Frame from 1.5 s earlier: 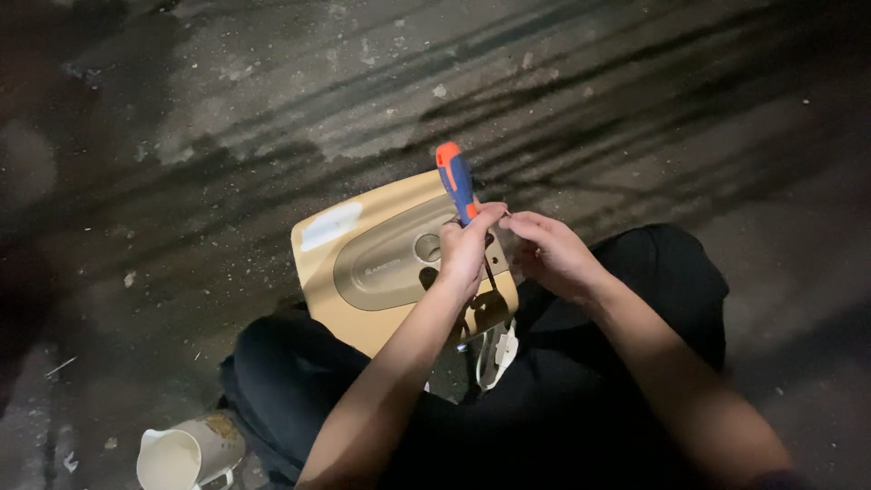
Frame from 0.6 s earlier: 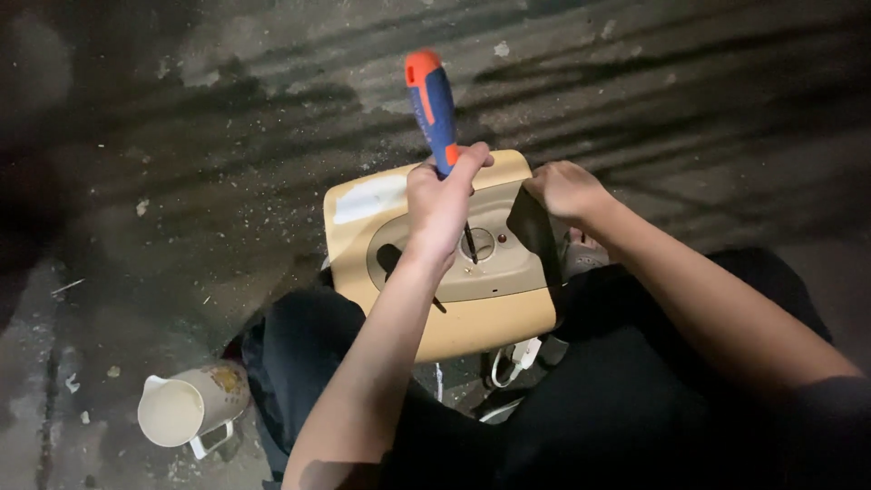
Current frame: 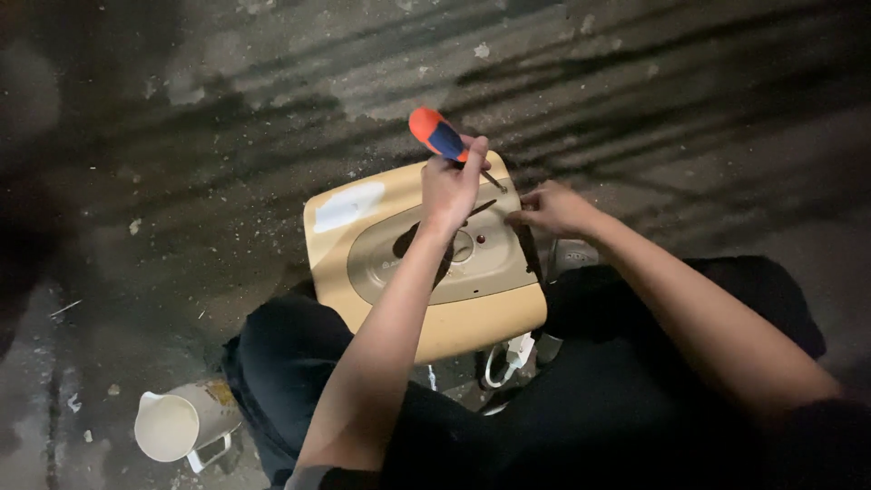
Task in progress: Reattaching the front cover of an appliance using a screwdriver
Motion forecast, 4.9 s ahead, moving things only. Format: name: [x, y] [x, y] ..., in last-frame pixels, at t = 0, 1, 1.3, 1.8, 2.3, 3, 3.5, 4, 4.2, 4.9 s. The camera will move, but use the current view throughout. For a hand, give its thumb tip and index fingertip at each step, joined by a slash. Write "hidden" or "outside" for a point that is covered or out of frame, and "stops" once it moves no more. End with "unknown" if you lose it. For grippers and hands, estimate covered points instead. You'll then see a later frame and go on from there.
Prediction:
orange and blue screwdriver: [455, 150] [494, 123] [496, 127] [516, 143] [531, 138] [533, 137] [539, 126] [541, 127] [535, 126] [533, 129]
left hand: [483, 141]/[488, 159] [517, 130]/[508, 150] [521, 133]/[510, 147] [534, 156]/[521, 162] [538, 173]/[526, 148] [525, 162]/[537, 107] [541, 154]/[537, 115] [537, 151]/[539, 116] [540, 158]/[543, 95] [536, 159]/[541, 104]
right hand: [505, 215]/[517, 216] [513, 215]/[523, 206] [516, 215]/[525, 210] [527, 175]/[523, 154] [523, 161]/[560, 129] [541, 140]/[532, 114] [528, 138]/[561, 121] [531, 139]/[563, 109] [541, 135]/[541, 114] [544, 144]/[537, 108]

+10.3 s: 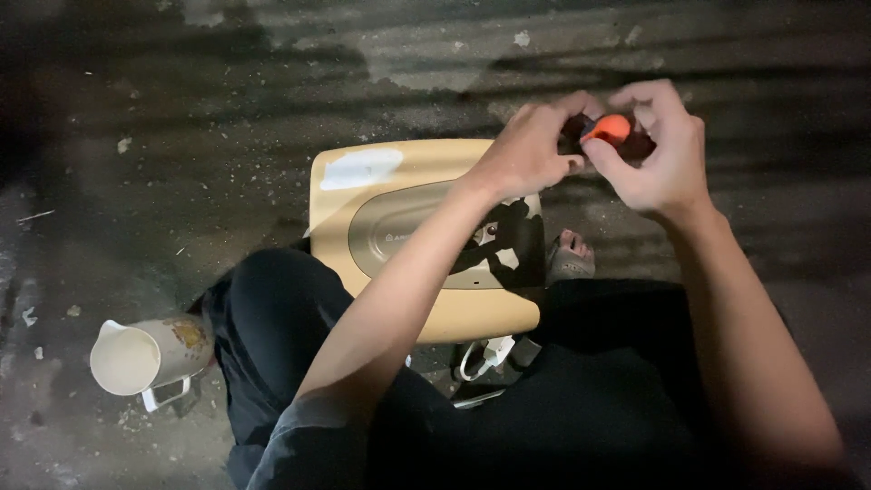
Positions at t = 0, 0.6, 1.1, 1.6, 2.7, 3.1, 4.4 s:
orange and blue screwdriver: [602, 133] [595, 135] [594, 134] [575, 143] [397, 215] [387, 216] [408, 198]
small beige screw cap: hidden hidden hidden hidden [543, 263] [534, 279] [533, 277]
left hand: [593, 166]/[602, 129] [593, 173]/[590, 132] [600, 173]/[594, 130] [565, 158]/[567, 153] [432, 222]/[435, 243] [421, 221]/[420, 247] [442, 204]/[438, 223]
right hand: [593, 144]/[616, 117] [591, 143]/[611, 136] [587, 135]/[612, 135] [586, 122]/[602, 119] [548, 266]/[543, 257] [537, 284]/[542, 279] [534, 276]/[544, 270]

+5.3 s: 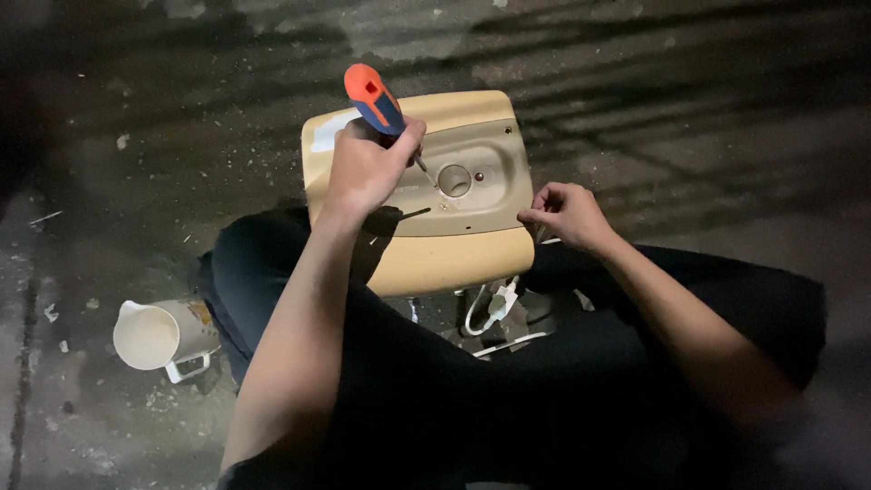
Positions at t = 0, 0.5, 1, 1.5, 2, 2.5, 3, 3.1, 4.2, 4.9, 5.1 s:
orange and blue screwdriver: [391, 125] [390, 121] [392, 122] [383, 117] [376, 120] [360, 116] [364, 115] [363, 116] [356, 113] [357, 109] [348, 104]
small beige screw cap: hidden hidden hidden [536, 162] [514, 129] [501, 127] [503, 126] [502, 125] [509, 131] [509, 131] hidden
left hand: [421, 127]/[417, 154] [420, 124]/[414, 152] [419, 130]/[417, 153] [411, 122]/[404, 150] [403, 124]/[397, 150] [387, 118]/[388, 139] [391, 115]/[389, 135] [390, 115]/[389, 135] [384, 113]/[384, 134] [383, 111]/[384, 131] [371, 99]/[373, 120]
right hand: [520, 218]/[534, 211] [569, 186]/[560, 172] [552, 165]/[559, 158] [541, 162]/[538, 148] [511, 131]/[515, 123] [504, 127]/[504, 116] [506, 123]/[501, 117] [504, 124]/[501, 119] [512, 130]/[520, 135] [512, 128]/[515, 126] [505, 130]/[514, 123]

